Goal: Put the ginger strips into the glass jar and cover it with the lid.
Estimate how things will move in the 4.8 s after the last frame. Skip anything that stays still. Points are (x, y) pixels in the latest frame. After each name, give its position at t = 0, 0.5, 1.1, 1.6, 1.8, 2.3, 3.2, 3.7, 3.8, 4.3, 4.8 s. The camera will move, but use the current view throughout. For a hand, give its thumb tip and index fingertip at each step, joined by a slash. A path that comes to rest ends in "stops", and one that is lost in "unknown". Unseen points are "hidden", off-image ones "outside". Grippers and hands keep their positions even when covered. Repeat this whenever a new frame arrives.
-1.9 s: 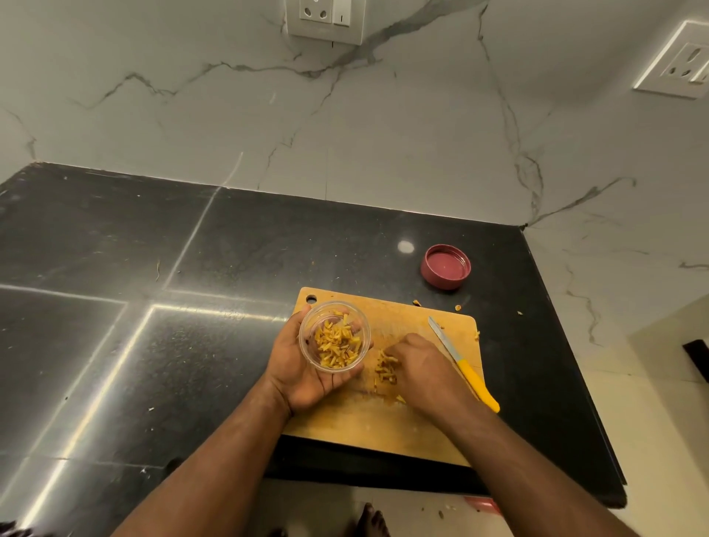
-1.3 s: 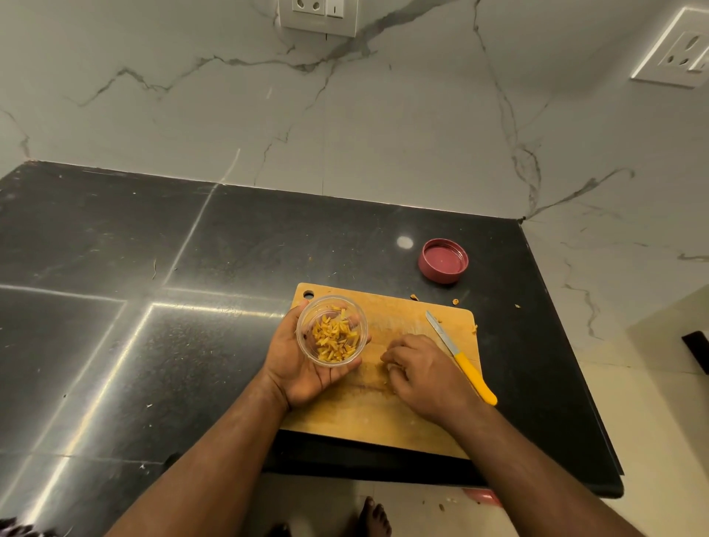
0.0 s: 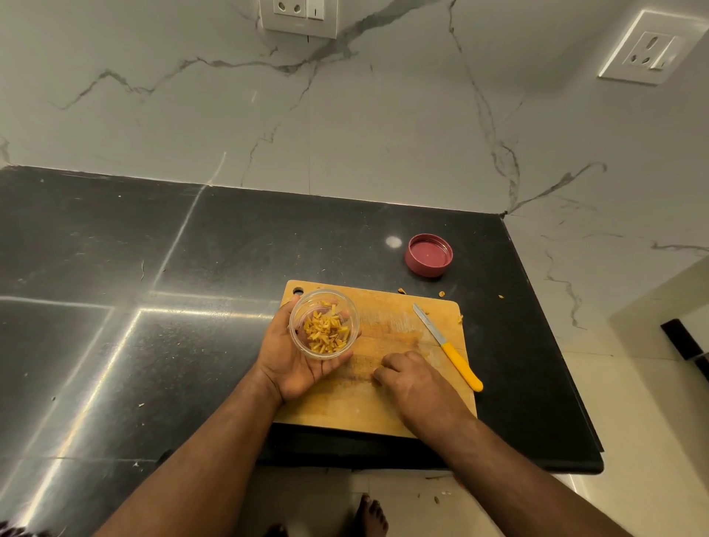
clear glass jar: (325, 326) (329, 325) (346, 321) (340, 324) (339, 324) (339, 323) (341, 323) (347, 324) stops
bunch of ginger strips: (377, 380) (409, 351) (357, 308) (406, 355) (394, 361) (387, 383) (415, 359) (359, 317) (351, 326) stops
left hand: (298, 296)/(345, 309) (303, 297)/(343, 311) (317, 292)/(356, 306) (314, 296)/(353, 312) (313, 297)/(352, 312) (314, 297)/(352, 313) (314, 298)/(352, 314) (328, 294)/(365, 310) (326, 294)/(363, 310) (323, 291)/(357, 309) (323, 294)/(356, 312)
right hand: (384, 379)/(367, 361) (410, 340)/(400, 330) (372, 295)/(358, 284) (416, 353)/(401, 347) (404, 343)/(388, 330) (392, 380)/(374, 365) (420, 350)/(414, 340) (366, 302)/(358, 297) (361, 295)/(365, 287) (411, 356)/(398, 355) (426, 346)/(415, 342)

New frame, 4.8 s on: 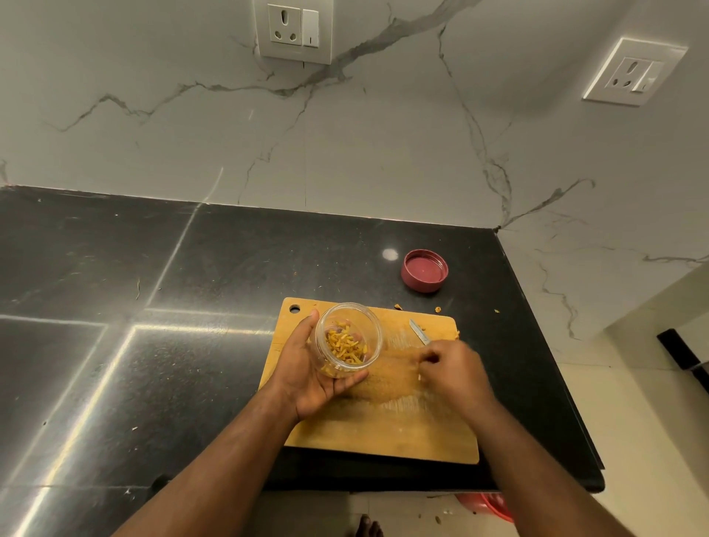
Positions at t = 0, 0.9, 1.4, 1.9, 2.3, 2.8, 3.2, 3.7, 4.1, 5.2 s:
clear glass jar: (347, 339) (343, 343) (347, 334) (339, 334) (329, 326) (331, 332) (321, 337) stops
maroon jar lid: (424, 270) (424, 270) (420, 269) (407, 260) (410, 274) (350, 282) (349, 315) (352, 312) (358, 319) (352, 317)
bunch of ginger strips: (345, 345) (346, 347) (346, 341) (339, 338) (328, 331) (331, 332) (318, 342) stops
left hand: (319, 312)/(352, 329) (326, 314)/(362, 330) (321, 307)/(355, 323) (311, 304)/(344, 319) (300, 300)/(337, 313) (300, 303)/(341, 315) (308, 300)/(338, 319) (311, 294)/(333, 312) stops
right hand: (423, 363)/(412, 359) (361, 323)/(349, 311) (408, 270)/(426, 245) (400, 258)/(418, 232) (434, 280)/(396, 254) (353, 310)/(367, 274) (344, 360)/(342, 266) (335, 334)/(353, 274) (357, 359)/(343, 286) (349, 348)/(343, 274)

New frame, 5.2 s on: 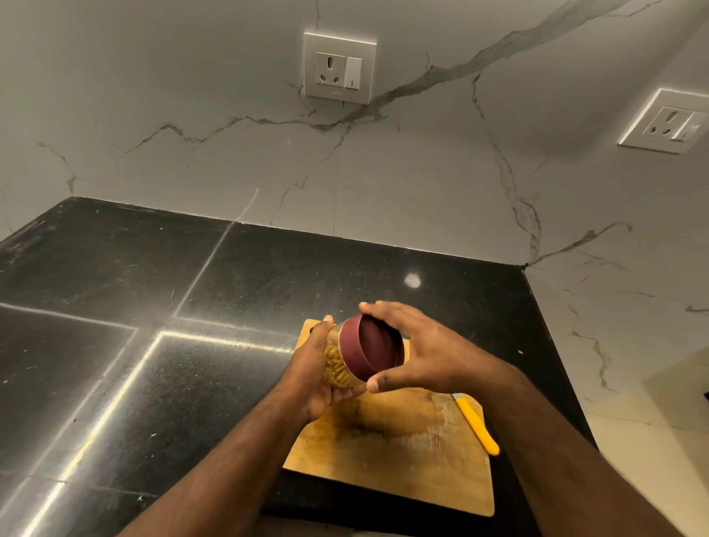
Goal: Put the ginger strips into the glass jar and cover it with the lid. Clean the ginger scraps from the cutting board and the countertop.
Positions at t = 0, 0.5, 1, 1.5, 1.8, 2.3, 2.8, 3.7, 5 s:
clear glass jar: (338, 358) (334, 356) (364, 303) (353, 294) stops
maroon jar lid: (371, 347) (361, 334) (370, 272) (356, 268) stops
wooden cutting board: (384, 413) (384, 413) (384, 413) (384, 413) (384, 413) (384, 413) (383, 418) outside outside
yellow-handled knife: (471, 417) (471, 417) (471, 417) (464, 420) (461, 421) (455, 423) (499, 458) outside outside
bunch of ginger strips: (336, 365) (334, 366) (366, 308) (355, 300) stops
left hand: (333, 318)/(353, 341) (330, 316)/(357, 338) (327, 339)/(332, 347) (339, 368)/(337, 361) (350, 382)/(350, 369) (318, 389)/(313, 369) (298, 368)/(296, 380) (335, 510)/(347, 530) outside
right hand: (366, 378)/(366, 303) (342, 360)/(368, 290) (353, 289)/(382, 248) (348, 288)/(373, 242) (417, 335)/(422, 313) (474, 436)/(481, 434) (489, 443)/(488, 441) outside outside

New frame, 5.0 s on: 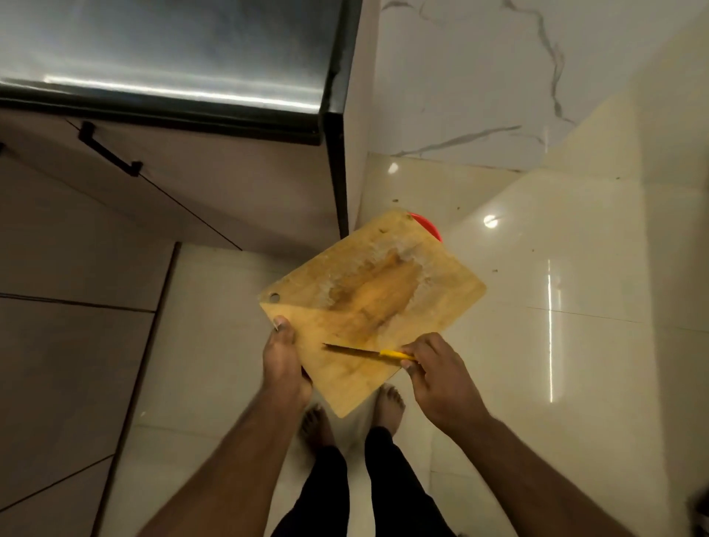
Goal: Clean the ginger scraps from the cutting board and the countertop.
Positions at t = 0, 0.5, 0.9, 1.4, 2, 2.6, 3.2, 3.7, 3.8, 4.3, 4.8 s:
wooden cutting board: (369, 304) (380, 307) (369, 306) (363, 316) (367, 318) (369, 308) (367, 316) (350, 317) (340, 319) (255, 358) (30, 264)
yellow-handled knife: (377, 353) (428, 309) (423, 273) (412, 259) (422, 271) (408, 270) (410, 267) (389, 275) (408, 275) (294, 326) (39, 225)
left hand: (278, 319)/(301, 318) (304, 319)/(325, 317) (295, 321)/(315, 316) (293, 327)/(308, 323) (295, 320)/(311, 319) (312, 302)/(321, 303) (309, 306)/(319, 305) (273, 301)/(289, 302) (257, 300)/(277, 302) (53, 316)/(119, 317) outside
right hand: (406, 362)/(401, 351) (454, 319)/(450, 309) (444, 285)/(440, 278) (435, 274)/(429, 267) (440, 286)/(431, 282) (416, 286)/(413, 281) (418, 287)/(419, 280) (408, 297)/(410, 291) (409, 296)/(412, 293) (281, 356)/(300, 332) (102, 212)/(117, 172)

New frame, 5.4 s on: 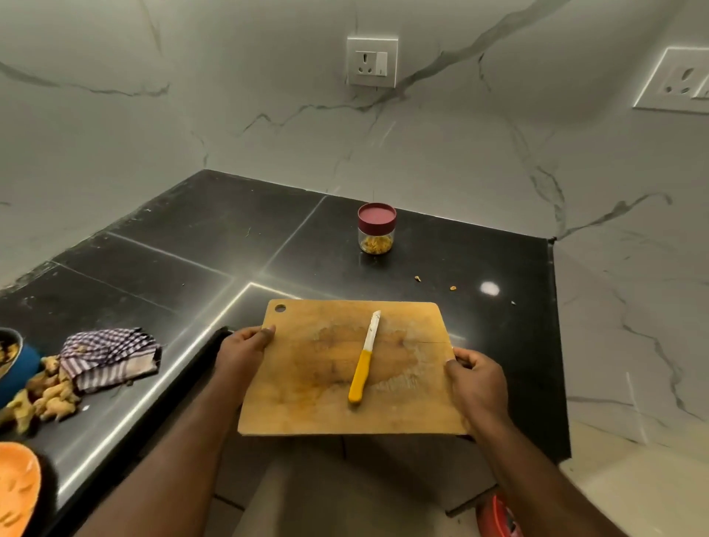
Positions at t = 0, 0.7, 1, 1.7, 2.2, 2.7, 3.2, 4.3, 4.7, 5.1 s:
wooden cutting board: (354, 364) (322, 310) stops
yellow-handled knife: (364, 357) (331, 308) stops
small ginger scraps: (453, 288) (453, 288) (453, 288) hidden hidden hidden (448, 365) (440, 410) (441, 442) (441, 472)
left hand: (274, 327)/(276, 334) (274, 276)/(267, 281) (325, 263)/(327, 258) (434, 284)/(432, 268) (396, 290)/(404, 286) (416, 355)/(432, 359) (425, 425)/(453, 446) (425, 405)/(457, 426) (426, 407)/(456, 427) (436, 444)/(454, 449)
right hand: (452, 358)/(449, 348) (396, 332)/(390, 336) (425, 316)/(429, 312) (461, 288)/(458, 272) (435, 320)/(418, 307) (443, 320)/(426, 310) (453, 342)/(437, 327) (450, 382)/(429, 368) (438, 384)/(418, 370) (458, 460)/(444, 444)

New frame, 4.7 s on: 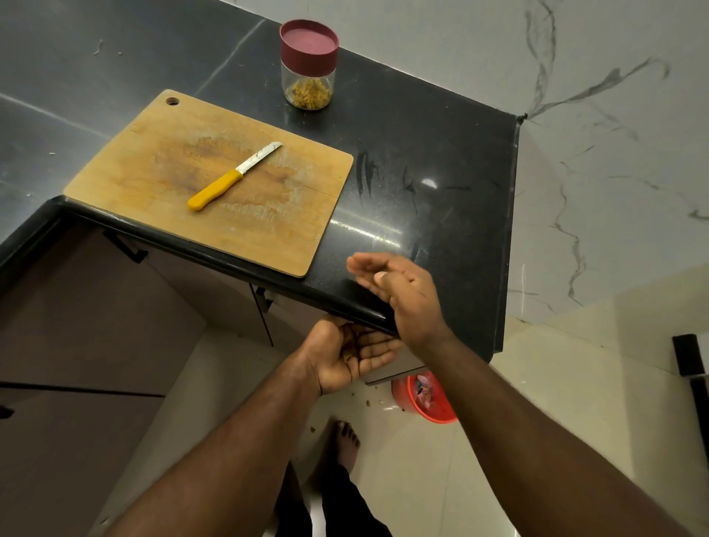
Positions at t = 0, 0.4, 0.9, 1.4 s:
small ginger scraps: (373, 343) (371, 370) (485, 395) hidden
left hand: (359, 305)/(390, 327) (366, 343)/(385, 348) (479, 386)/(493, 391) (470, 366)/(472, 357)
right hand: (378, 282)/(354, 265) (390, 362)/(375, 345) (486, 396)/(483, 383) (483, 365)/(470, 366)

